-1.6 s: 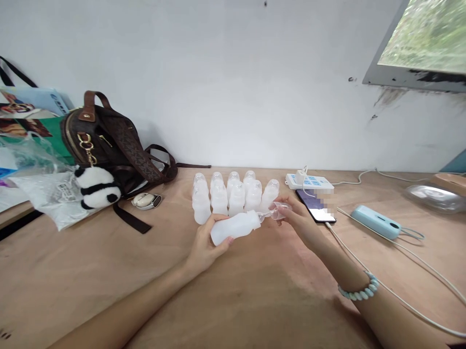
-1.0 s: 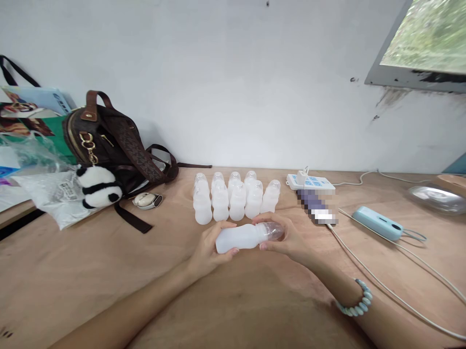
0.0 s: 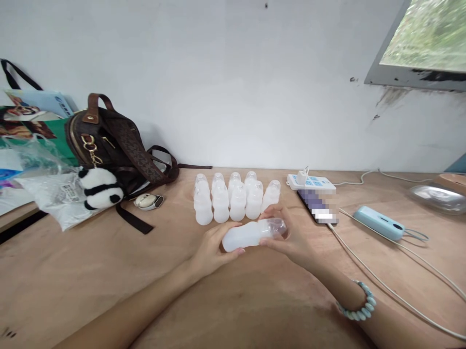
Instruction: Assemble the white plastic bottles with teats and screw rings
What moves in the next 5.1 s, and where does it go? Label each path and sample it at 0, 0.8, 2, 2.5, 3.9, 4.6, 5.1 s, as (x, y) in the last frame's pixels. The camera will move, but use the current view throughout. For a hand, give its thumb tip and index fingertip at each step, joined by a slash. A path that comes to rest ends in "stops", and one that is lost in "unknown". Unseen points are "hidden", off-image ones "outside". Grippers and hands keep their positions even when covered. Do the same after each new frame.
white plastic bottle: (244, 236) (274, 213) (269, 204) stops
clear dome cap: (277, 229) (282, 195) (274, 188) stops
white plastic bottle: (203, 209) (203, 209) (203, 209) (203, 209) (203, 209) (200, 208) (230, 246)
clear dome cap: (201, 194) (201, 194) (201, 194) (201, 194) (201, 194) (199, 193) (254, 244)
left hand: (244, 250)/(241, 228) (250, 260)/(250, 232) (240, 251)/(233, 256) (240, 252)/(232, 257) (236, 243)/(232, 247) (210, 208)/(200, 189) (240, 252)/(253, 240)
right hand: (258, 240)/(264, 218) (273, 220)/(278, 217) (250, 248)/(257, 255) (251, 250)/(259, 254) (252, 251)/(260, 254) (252, 251)/(260, 254) (245, 261)/(248, 239)

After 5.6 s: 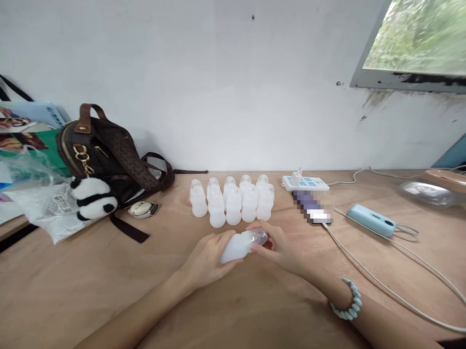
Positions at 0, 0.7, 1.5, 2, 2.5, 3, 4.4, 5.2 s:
white plastic bottle: (235, 248) (240, 249) (235, 243) (236, 244) (237, 252) (234, 246) (211, 256) (195, 213)
clear dome cap: (258, 238) (263, 234) (276, 217) (277, 222) stops
clear silicone teat: hidden hidden (254, 227) (256, 229) (260, 242) (256, 233) (256, 246) (257, 243)
left hand: (241, 259)/(238, 242) (246, 262)/(243, 248) (245, 256)/(243, 242) (244, 256)/(239, 235) (243, 260)/(241, 239) (246, 264)/(245, 244) (216, 269)/(224, 261) (205, 213)/(190, 202)
right hand: (250, 246)/(247, 233) (254, 233)/(260, 240) (268, 216)/(271, 221) (275, 217)/(277, 217) (244, 248)/(252, 243) (247, 256)/(243, 227) (257, 248)/(244, 248) (252, 248)/(246, 238)

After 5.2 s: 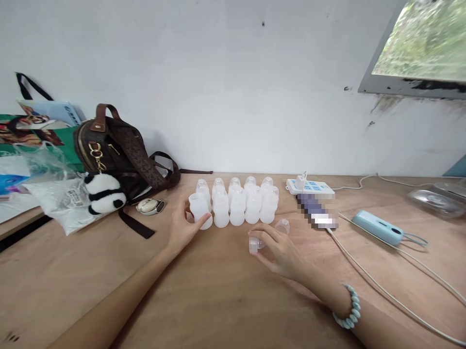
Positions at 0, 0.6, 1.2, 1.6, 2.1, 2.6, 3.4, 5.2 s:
white screw ring: (253, 244) (252, 244) (252, 244) (247, 246) (242, 251) (245, 264) (271, 219) (266, 250)
clear silicone teat: (261, 244) (259, 245) (260, 243) (252, 247) (247, 252) (252, 265) (239, 263) (236, 259)
left hand: (210, 212)/(196, 201) (210, 226)/(195, 207) (202, 215)/(200, 218) (248, 248)/(250, 255) (249, 250)/(249, 258) (247, 260)/(246, 266) (240, 259)/(232, 266) unknown
right hand: (256, 249)/(250, 238) (255, 250)/(248, 240) (251, 253)/(254, 241) (250, 257)/(247, 246) (249, 259)/(246, 256) (245, 275)/(249, 262) (269, 224)/(269, 216) (263, 236)/(260, 229)

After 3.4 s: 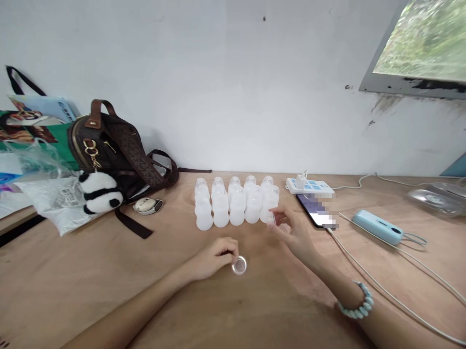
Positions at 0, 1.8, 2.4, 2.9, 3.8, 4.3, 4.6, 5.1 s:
white screw ring: (272, 219) (267, 250) stops
white plastic bottle: (202, 193) hidden (239, 242) (243, 239) (234, 238) (243, 248) (236, 247) (243, 249)
clear dome cap: (201, 183) hidden (266, 236) (285, 227) (290, 230) stops
white screw ring: hidden hidden (253, 238) (266, 231) (251, 231) (259, 243) (256, 242) (258, 247)
clear silicone teat: hidden hidden hidden (277, 227) (261, 229) (263, 235) (264, 239) (265, 242)
right hand: (269, 223)/(269, 216) (264, 236)/(260, 230) (255, 246)/(255, 233) (275, 231)/(274, 225) (274, 222)/(272, 215) (256, 236)/(259, 242) (255, 252)/(251, 236) (257, 245)/(255, 223)

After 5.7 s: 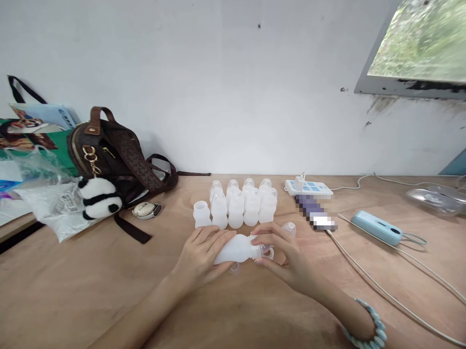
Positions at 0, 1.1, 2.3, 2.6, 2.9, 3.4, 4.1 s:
white plastic bottle: (234, 249) (200, 224) (204, 221) stops
white screw ring: (256, 248) (265, 236) (246, 255) (243, 261) (245, 272) (288, 228) (269, 239)
clear silicone teat: (264, 249) (273, 237) (254, 255) (251, 261) (254, 274) (234, 271) (219, 259)
left hand: (235, 256)/(234, 235) (207, 224)/(194, 210) (247, 251)/(250, 263) (251, 258)/(247, 272) (256, 266)/(246, 279) (236, 260)/(225, 271) (212, 251)/(213, 256)
right hand: (259, 256)/(252, 247) (267, 243)/(262, 232) (255, 264)/(250, 254) (254, 270)/(248, 267) (248, 282)/(245, 264) (284, 237)/(283, 225) (288, 240)/(270, 239)

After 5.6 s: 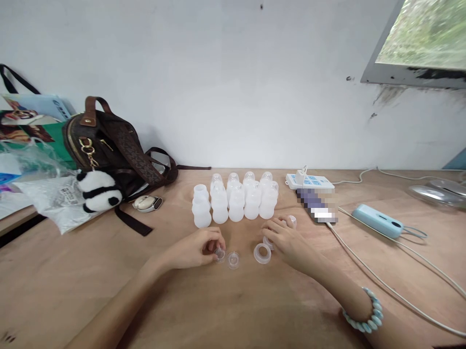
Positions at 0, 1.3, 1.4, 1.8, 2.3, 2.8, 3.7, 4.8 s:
white plastic bottle: (220, 208) (226, 240) (239, 246) (219, 230) (227, 235) (239, 241) (236, 244) (219, 216)
clear dome cap: (218, 191) (262, 251) (268, 250) (337, 204) (289, 220) stops
white screw ring with teat: hidden (250, 248) (255, 248) (237, 222) (247, 230) (258, 236) (256, 242) (264, 228)
left hand: (218, 257)/(223, 256) (243, 252)/(254, 244) (245, 254)/(251, 238) (222, 241)/(221, 220) (225, 240)/(229, 222) (237, 244)/(241, 225) (232, 247)/(240, 227) (226, 223)/(226, 210)
right hand: (276, 237)/(265, 242) (254, 266)/(256, 236) (256, 261)/(260, 240) (322, 204)/(324, 206) (287, 216)/(289, 200) (251, 235)/(254, 237) (252, 246)/(251, 227) (266, 234)/(258, 226)

